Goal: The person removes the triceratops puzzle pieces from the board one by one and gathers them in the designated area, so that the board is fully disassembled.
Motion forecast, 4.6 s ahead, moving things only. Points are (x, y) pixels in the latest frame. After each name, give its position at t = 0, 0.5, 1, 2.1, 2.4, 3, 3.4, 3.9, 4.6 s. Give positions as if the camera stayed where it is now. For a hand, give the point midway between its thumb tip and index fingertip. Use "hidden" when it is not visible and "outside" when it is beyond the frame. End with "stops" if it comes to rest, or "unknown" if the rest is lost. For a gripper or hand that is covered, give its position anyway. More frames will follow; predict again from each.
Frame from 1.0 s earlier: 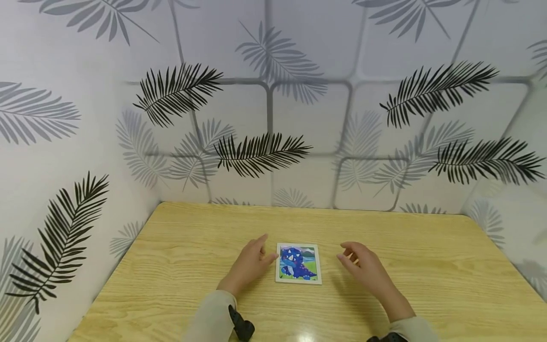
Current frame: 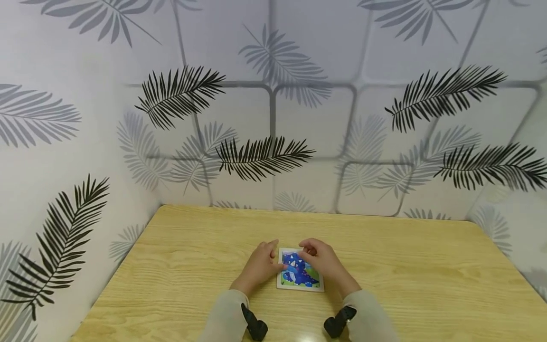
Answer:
purple and blue corner puzzle piece: (288, 257) (288, 257) (288, 257) (289, 257) (288, 258) (289, 258) (289, 257) (290, 257) (304, 249)
right hand: (298, 243) (290, 248) (288, 251) (288, 251) (287, 250) (290, 251) (289, 250) (290, 249) (305, 238)

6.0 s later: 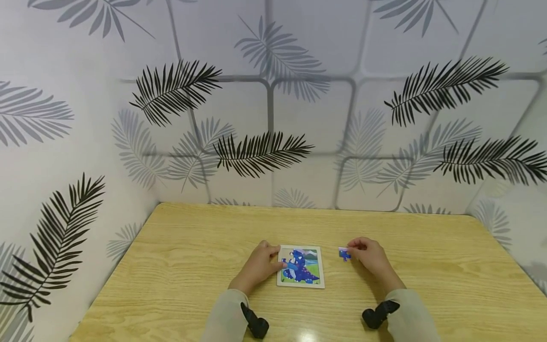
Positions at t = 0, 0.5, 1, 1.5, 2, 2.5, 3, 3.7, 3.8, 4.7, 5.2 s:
blue and white edge puzzle piece: (299, 255) (299, 255) (299, 255) (299, 255) (299, 255) (299, 253) (298, 253) (297, 253) (297, 252) (327, 249) (354, 251)
right hand: (344, 242) (344, 240) (329, 236) (302, 240) (293, 249) (293, 249) (296, 246) (298, 243) (298, 242) (328, 237) (352, 239)

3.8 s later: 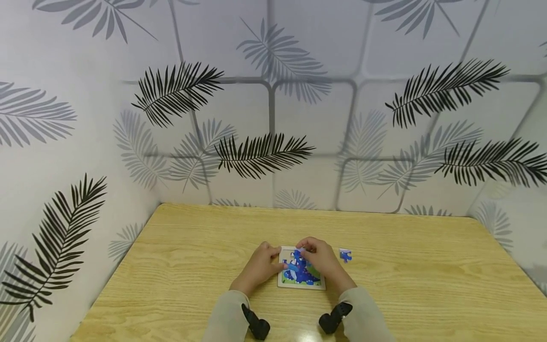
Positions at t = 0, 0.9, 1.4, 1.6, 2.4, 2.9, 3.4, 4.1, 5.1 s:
blue and white edge puzzle piece: (297, 254) (328, 251) (355, 252) (359, 252) (362, 255) stops
right hand: (298, 244) (328, 239) (352, 241) (356, 242) (358, 244) (358, 243) (354, 240) (325, 242) (311, 248)

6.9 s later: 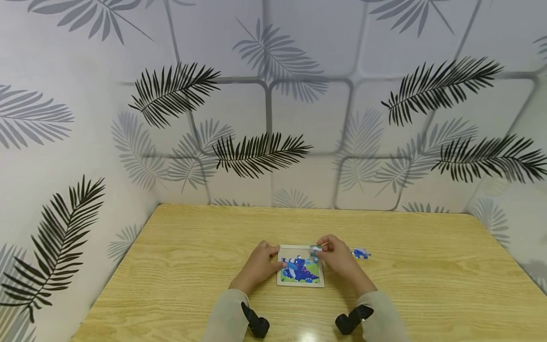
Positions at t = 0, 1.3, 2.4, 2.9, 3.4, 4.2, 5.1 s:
mountain scenery corner puzzle piece: (316, 250) (374, 252) (378, 254) stops
right hand: (316, 242) (370, 243) (375, 244) (372, 242) (347, 241) (295, 250) (291, 256)

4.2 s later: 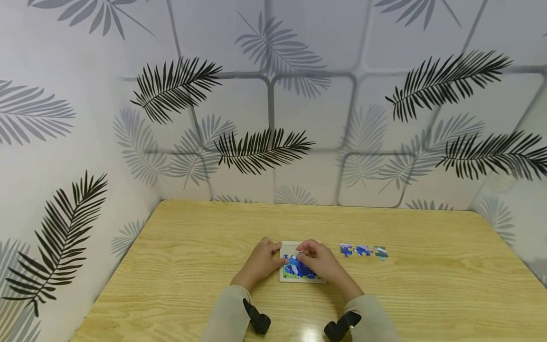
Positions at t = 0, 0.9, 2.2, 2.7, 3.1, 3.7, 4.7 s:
light blue edge puzzle piece: (291, 261) (291, 260) (292, 257) (324, 256) (346, 263) stops
right hand: (297, 246) (293, 253) (297, 246) (326, 243) (346, 251) stops

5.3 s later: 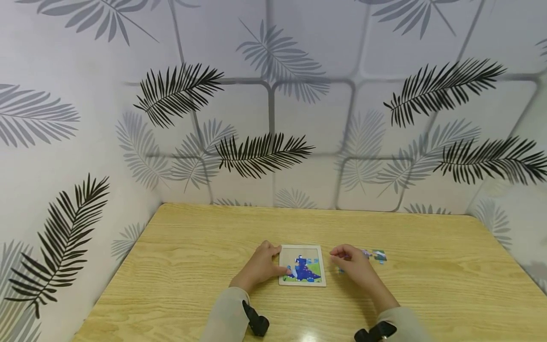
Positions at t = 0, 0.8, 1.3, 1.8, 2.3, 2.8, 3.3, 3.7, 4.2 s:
dark blue interior puzzle piece: (302, 265) (302, 265) (302, 265) (301, 263) (303, 260) (303, 259) (319, 257) (343, 259) (363, 268)
right hand: (328, 249) (300, 251) (299, 254) (299, 254) (300, 252) (303, 249) (319, 246) (340, 247) (359, 255)

